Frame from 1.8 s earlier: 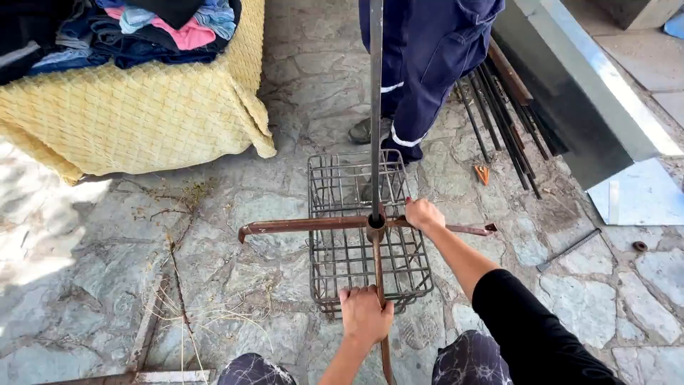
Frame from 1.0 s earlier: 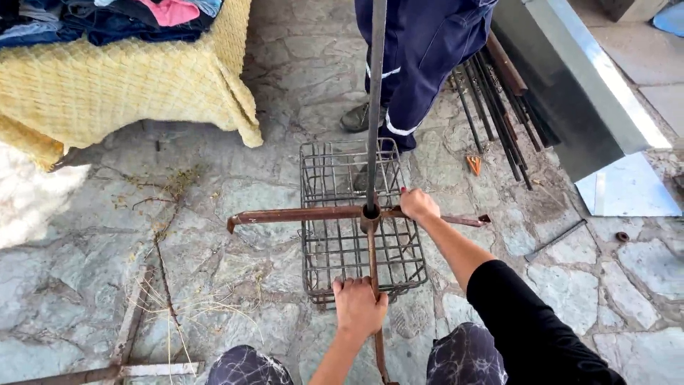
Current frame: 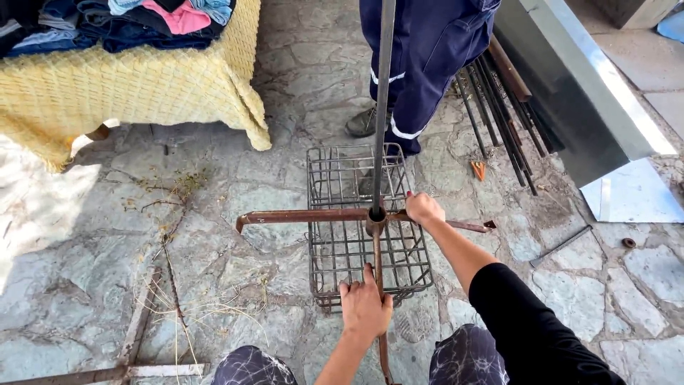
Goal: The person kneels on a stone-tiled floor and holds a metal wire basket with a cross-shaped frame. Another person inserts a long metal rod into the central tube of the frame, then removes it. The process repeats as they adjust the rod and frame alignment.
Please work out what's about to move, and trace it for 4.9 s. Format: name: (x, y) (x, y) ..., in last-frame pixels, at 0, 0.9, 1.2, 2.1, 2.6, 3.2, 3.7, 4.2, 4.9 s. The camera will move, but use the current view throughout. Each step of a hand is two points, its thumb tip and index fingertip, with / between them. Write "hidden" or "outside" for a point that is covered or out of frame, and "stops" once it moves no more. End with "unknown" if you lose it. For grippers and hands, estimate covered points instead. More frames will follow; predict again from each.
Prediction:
left hand: (392, 293)/(366, 265) (391, 294)/(366, 265) (391, 293)/(367, 266) (387, 293)/(364, 266) (386, 293)/(363, 266) (384, 293)/(361, 265) (384, 294)/(356, 266) (384, 293)/(357, 269) (384, 293)/(371, 304)

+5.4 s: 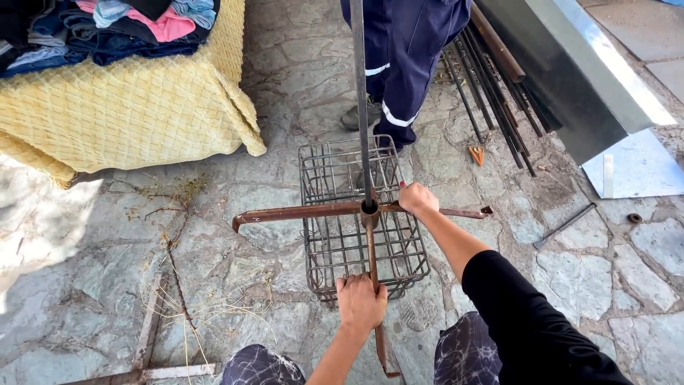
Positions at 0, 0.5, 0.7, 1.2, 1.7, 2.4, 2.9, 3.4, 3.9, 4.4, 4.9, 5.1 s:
right hand: (409, 189)/(405, 206) (410, 188)/(407, 207) (408, 187)/(404, 207) (406, 186)/(404, 206) (406, 185)/(407, 203) (405, 182)/(407, 205) (406, 183)/(408, 205) (407, 183)/(408, 206) (406, 187)/(416, 194) (404, 184)/(407, 201) (406, 183)/(409, 200) (405, 184)/(407, 206)

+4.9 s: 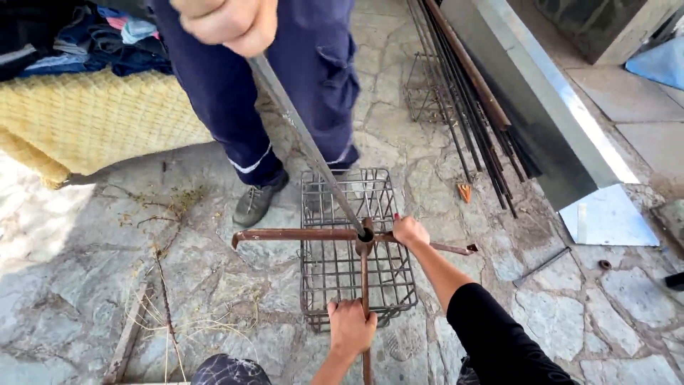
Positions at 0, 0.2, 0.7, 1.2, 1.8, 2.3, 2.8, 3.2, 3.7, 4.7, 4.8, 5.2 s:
left hand: (374, 311)/(365, 321) (373, 310)/(363, 321) (370, 311)/(361, 323) (368, 312)/(362, 326) (367, 312)/(360, 327) (368, 312)/(362, 326) (367, 312)/(362, 327) (369, 312)/(361, 328) (369, 312)/(362, 327) (370, 310)/(361, 315) (371, 309)/(359, 310) (373, 308)/(354, 291)

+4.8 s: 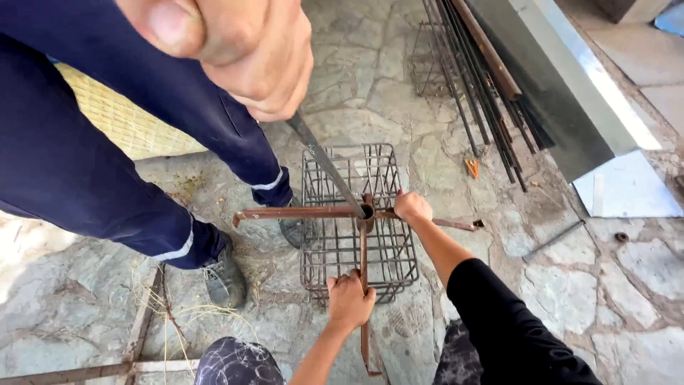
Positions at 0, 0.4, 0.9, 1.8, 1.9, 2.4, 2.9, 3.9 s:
left hand: (372, 286)/(360, 288) (374, 285)/(355, 269) (374, 285)/(354, 263) (375, 284)/(349, 257) stops

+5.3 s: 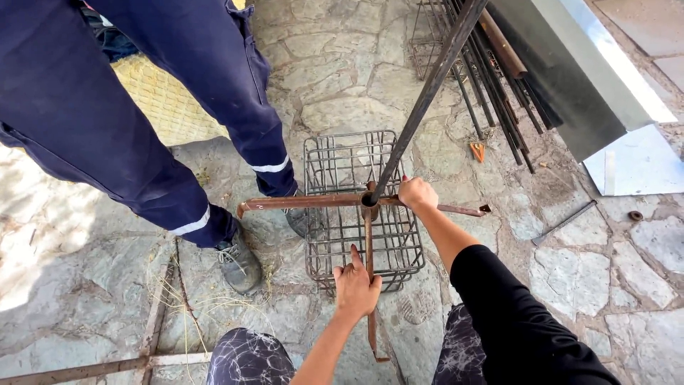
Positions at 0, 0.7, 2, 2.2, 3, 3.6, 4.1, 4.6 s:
left hand: (380, 273)/(352, 246) (380, 273)/(352, 246) (380, 274)/(352, 247) (381, 273)/(353, 247) (380, 272)/(353, 247) (319, 169)/(302, 190) (318, 166)/(309, 192) (318, 166)/(308, 195)

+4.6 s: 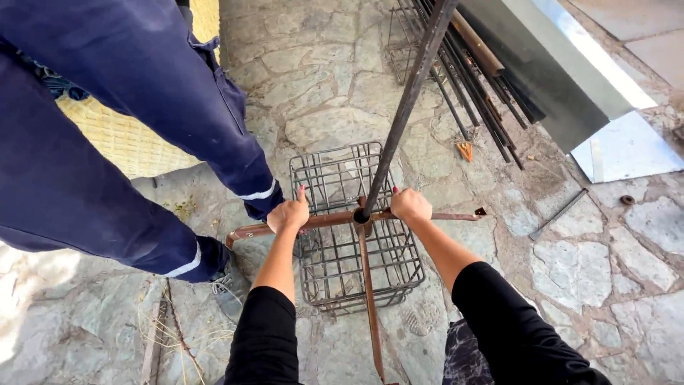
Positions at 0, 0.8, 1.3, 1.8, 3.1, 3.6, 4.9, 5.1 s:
left hand: (306, 187)/(299, 217) (303, 187)/(296, 219) (305, 187)/(295, 216) (306, 191)/(297, 219) (310, 190)/(303, 221) (311, 188)/(305, 221) (392, 274)/(366, 276) (381, 274)/(367, 278)

